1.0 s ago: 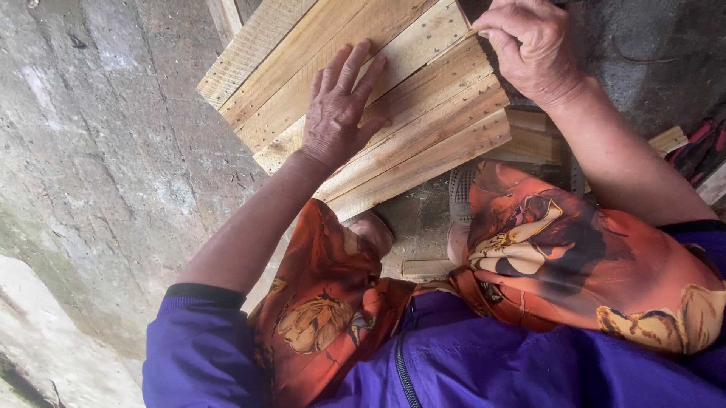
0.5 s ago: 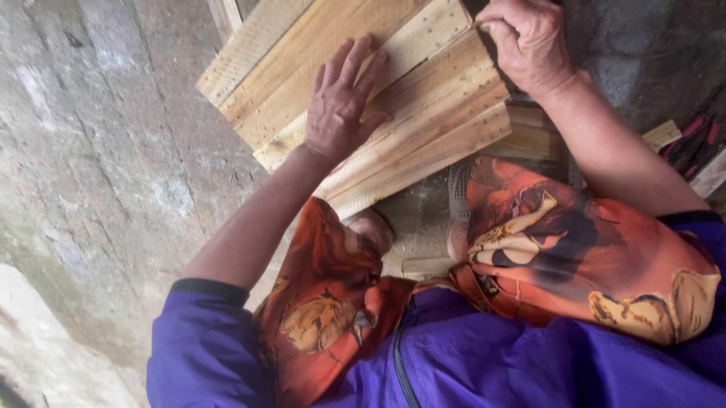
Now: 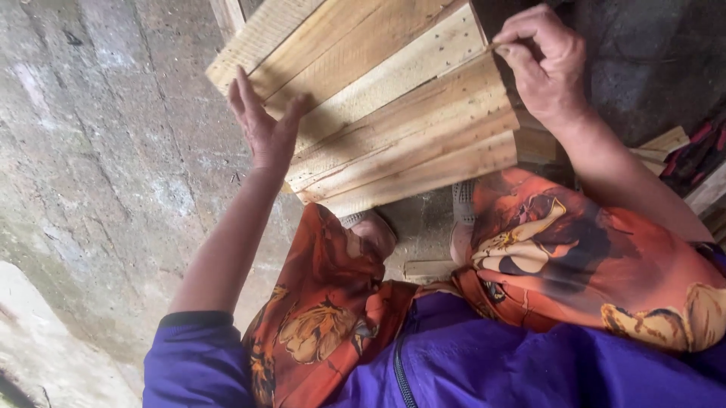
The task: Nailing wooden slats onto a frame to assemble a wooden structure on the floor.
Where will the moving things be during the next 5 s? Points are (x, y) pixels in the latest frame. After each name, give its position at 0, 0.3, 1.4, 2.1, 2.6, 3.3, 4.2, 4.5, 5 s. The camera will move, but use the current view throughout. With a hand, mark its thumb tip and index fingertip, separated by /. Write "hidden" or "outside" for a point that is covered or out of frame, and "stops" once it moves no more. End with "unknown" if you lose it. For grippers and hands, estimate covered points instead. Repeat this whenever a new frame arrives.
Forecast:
nailed wooden slat panel: (365, 96) (359, 93) (350, 90) (339, 88) stops
thin wood splinter: (491, 48) (477, 48) (471, 57) (457, 68) (454, 121) (450, 181) (432, 178) (402, 176) (402, 176)
left hand: (307, 92)/(237, 65) (305, 94)/(260, 63) (415, 128)/(387, 63) (439, 73)/(443, 59) (415, 67)/(419, 71) (426, 197)/(439, 200) (413, 213)/(431, 190) (305, 193)/(308, 176) (259, 185)/(261, 175)
right hand: (505, 38)/(502, 34) (492, 50)/(488, 43) (477, 62)/(484, 53) (471, 68)/(473, 60) (502, 55)/(498, 44) (526, 55)/(509, 38) (555, 76)/(546, 60) (559, 80)/(554, 66) (526, 86)/(521, 70)

